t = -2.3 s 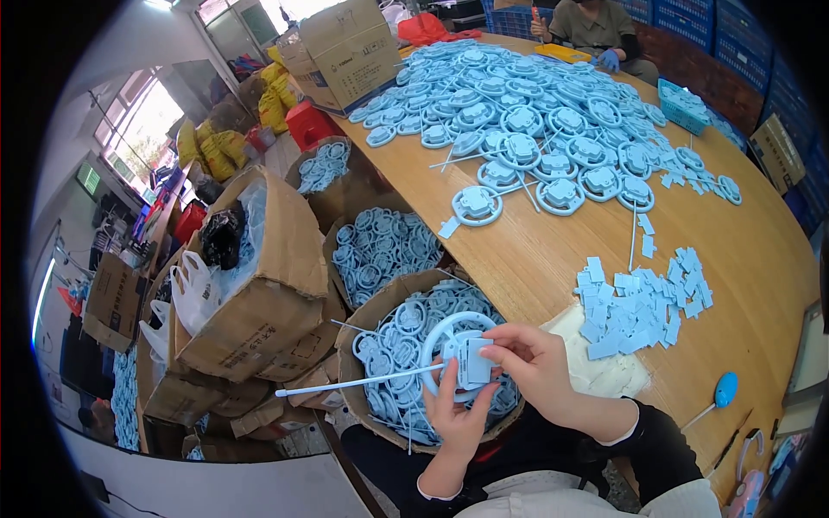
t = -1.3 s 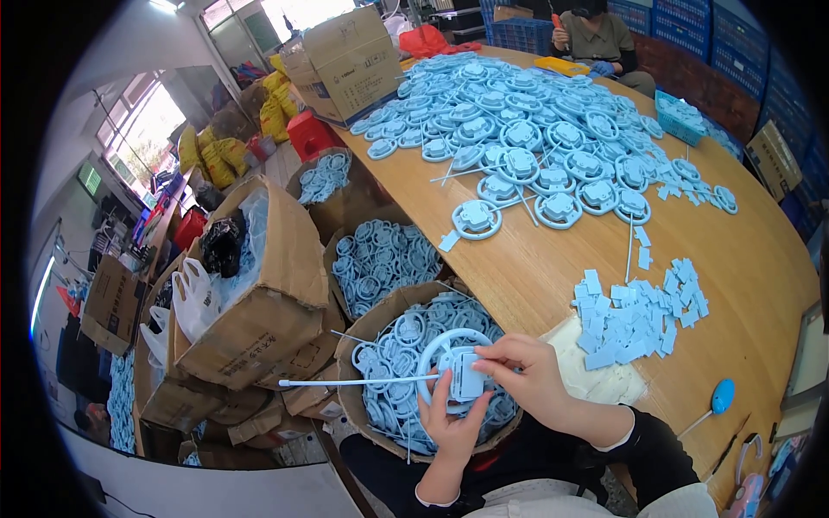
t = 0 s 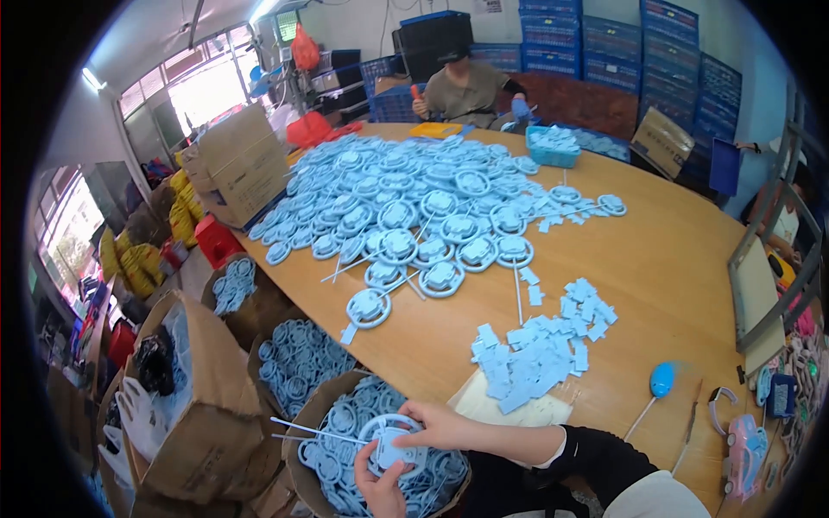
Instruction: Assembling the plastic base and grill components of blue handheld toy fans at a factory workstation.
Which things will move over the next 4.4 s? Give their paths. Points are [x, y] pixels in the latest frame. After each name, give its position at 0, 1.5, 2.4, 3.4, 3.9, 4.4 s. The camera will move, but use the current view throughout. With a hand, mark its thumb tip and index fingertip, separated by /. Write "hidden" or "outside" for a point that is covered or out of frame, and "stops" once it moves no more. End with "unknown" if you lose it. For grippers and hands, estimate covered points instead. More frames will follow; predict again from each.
left hand: [398, 463]/[379, 442] [493, 436]/[501, 414] [482, 438]/[492, 419] [380, 466]/[386, 459] [390, 469]/[373, 466] [372, 470]/[348, 452]
right hand: [400, 444]/[400, 424] [525, 211]/[500, 219] [320, 322]/[311, 338] [507, 364]/[510, 342] [509, 320]/[514, 313] [502, 300]/[501, 294]

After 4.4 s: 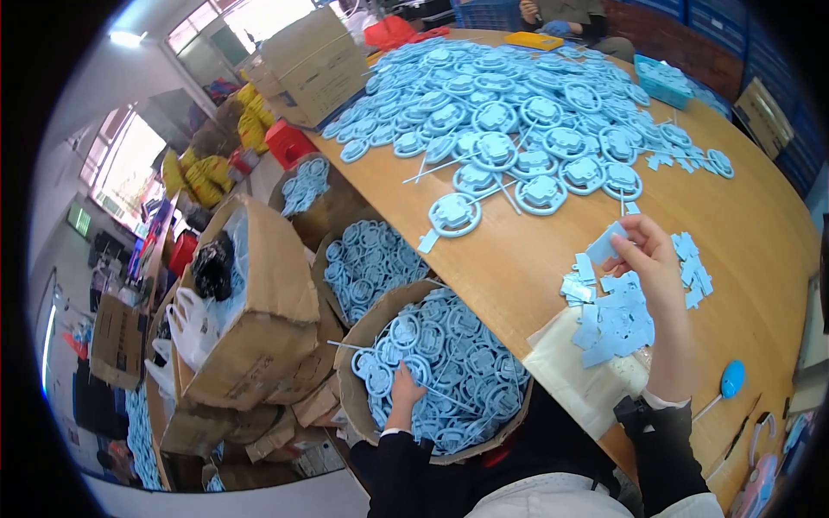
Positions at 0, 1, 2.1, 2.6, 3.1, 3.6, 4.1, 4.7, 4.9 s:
blue round plastic toy body with stick: [413, 372] [407, 421] [434, 389] [459, 384] [596, 124] [493, 296] [543, 296] hidden hidden
small blue rectangular plastic cover: [606, 243] [499, 348] [441, 402] [464, 394] [596, 133] [498, 313] [547, 303] hidden hidden
left hand: [423, 389]/[403, 366] [388, 410]/[389, 403] [461, 411]/[422, 395] [459, 405]/[434, 374] [444, 398]/[443, 387] [490, 334]/[458, 290] [467, 381]/[470, 364] [459, 406]/[444, 389] [461, 409]/[451, 392]
right hand: [617, 236]/[615, 228] [510, 340]/[504, 320] [465, 401]/[454, 379] [469, 388]/[467, 353] [607, 126]/[612, 117] [510, 315]/[516, 257] [548, 273]/[546, 262] [602, 280]/[609, 241] [617, 311]/[624, 280]

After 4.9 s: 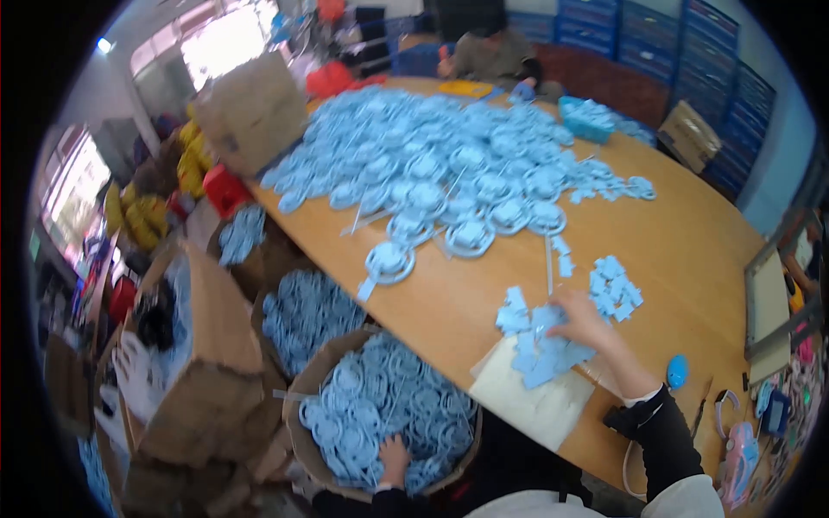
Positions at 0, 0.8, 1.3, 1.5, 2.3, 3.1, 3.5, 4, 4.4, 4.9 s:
blue round plastic toy body with stick: hidden [353, 447] [430, 378] [486, 344] [506, 348] [506, 346] [504, 348] [513, 358] [513, 153] hidden
small blue rectangular plastic cover: hidden [549, 295] [543, 286] [550, 293] [522, 346] [513, 351] [509, 349] [522, 363] hidden hidden
left hand: [415, 450]/[402, 435] [329, 443]/[338, 444] [415, 385]/[402, 358] [478, 351]/[459, 325] [515, 371]/[494, 333] [521, 370]/[505, 340] [513, 366]/[497, 340] [517, 369]/[501, 335] [510, 348]/[508, 331] [402, 425]/[390, 417]
right hand: [554, 335]/[557, 307] [547, 305]/[550, 293] [553, 291]/[549, 281] [561, 296]/[558, 288] [531, 343]/[522, 329] [519, 338]/[529, 337] [526, 332]/[519, 309] [521, 356]/[517, 347] [560, 155]/[549, 154] [571, 317]/[566, 297]

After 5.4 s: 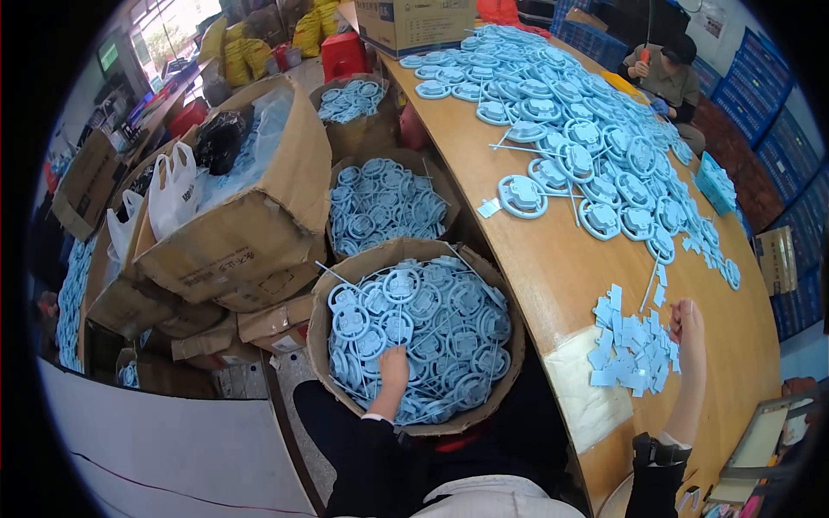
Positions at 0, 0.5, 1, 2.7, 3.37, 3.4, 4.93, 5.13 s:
blue round plastic toy body with stick: hidden [425, 368] [457, 408] [470, 345] [467, 348] [467, 348] [641, 176] hidden
small blue rectangular plastic cover: [675, 319] [571, 314] [489, 407] [483, 354] [482, 355] [482, 355] hidden hidden
left hand: [402, 355]/[403, 346] [405, 341]/[410, 343] [386, 279]/[409, 302] [486, 379]/[463, 342] [486, 378]/[461, 346] [486, 378]/[461, 346] [450, 375]/[450, 362] [429, 371]/[428, 363]
right hand: [688, 298]/[670, 304] [567, 320]/[562, 304] [493, 416]/[491, 408] [493, 350]/[496, 332] [494, 349]/[495, 336] [494, 348]/[495, 336] [663, 178]/[652, 176] [658, 160]/[663, 171]

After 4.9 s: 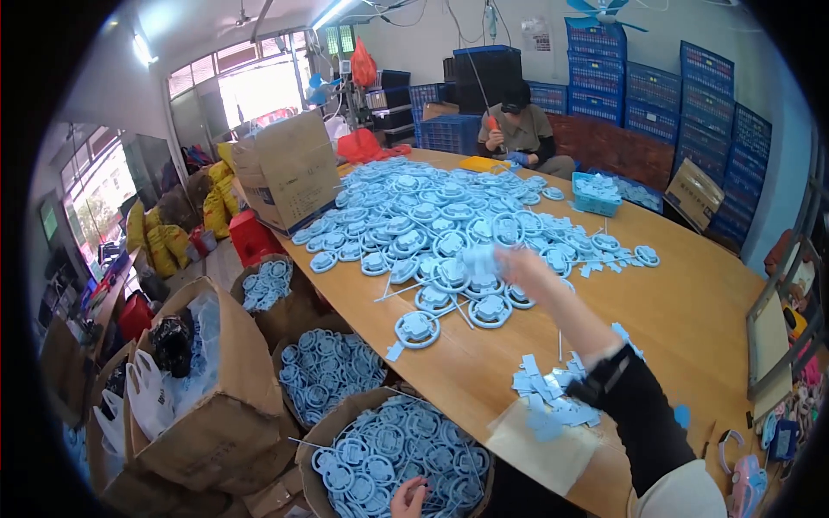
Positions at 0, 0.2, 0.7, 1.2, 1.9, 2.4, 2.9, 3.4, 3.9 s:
blue round plastic toy body with stick: hidden hidden hidden [367, 494] [383, 468] [427, 456] [418, 459] [415, 454] [466, 435]
small blue rectangular plastic cover: hidden hidden [523, 369] [533, 338] [449, 408] [431, 457] [425, 461] [416, 460] hidden
left hand: [423, 490]/[419, 481] [409, 495]/[407, 489] [405, 506]/[395, 492] [387, 502]/[380, 496] [374, 481]/[369, 467] [432, 473]/[411, 448] [430, 476]/[405, 454] [419, 466]/[395, 453] [415, 475]/[410, 462]
right hand: [495, 255]/[492, 255] [495, 236]/[510, 236] [527, 383]/[522, 359] [530, 341]/[532, 338] [469, 411]/[455, 409] [446, 454]/[435, 445] [436, 457]/[427, 452] [422, 456]/[413, 423] [455, 428]/[459, 418]

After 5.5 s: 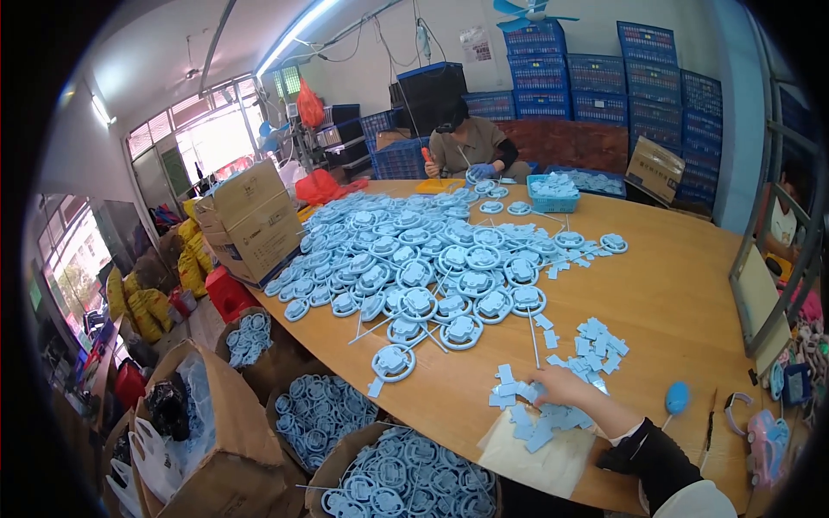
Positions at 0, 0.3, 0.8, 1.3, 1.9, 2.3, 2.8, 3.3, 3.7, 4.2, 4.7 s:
blue round plastic toy body with stick: hidden hidden outside [379, 513] [392, 494] [392, 498] [407, 507] [413, 505] [466, 395] [434, 217] hidden
small blue rectangular plastic cover: [527, 390] [523, 379] [489, 359] [422, 456] [394, 498] [392, 501] [409, 508] [417, 508] [468, 398] hidden hidden
left hand: outside/[415, 513] outside outside [350, 516]/[358, 510] [417, 510]/[380, 496] [422, 514]/[380, 501] outside/[390, 506] outside/[401, 505] outside/[407, 508] outside outside/[420, 510]
right hand: [538, 406]/[531, 382] [533, 384]/[532, 376] [497, 359]/[494, 355] [429, 455]/[420, 442] [418, 500]/[413, 498] [421, 501]/[408, 501] [426, 508]/[389, 477] [425, 510]/[414, 482] [466, 375]/[462, 379] [491, 343]/[497, 322] [534, 395]/[529, 370]

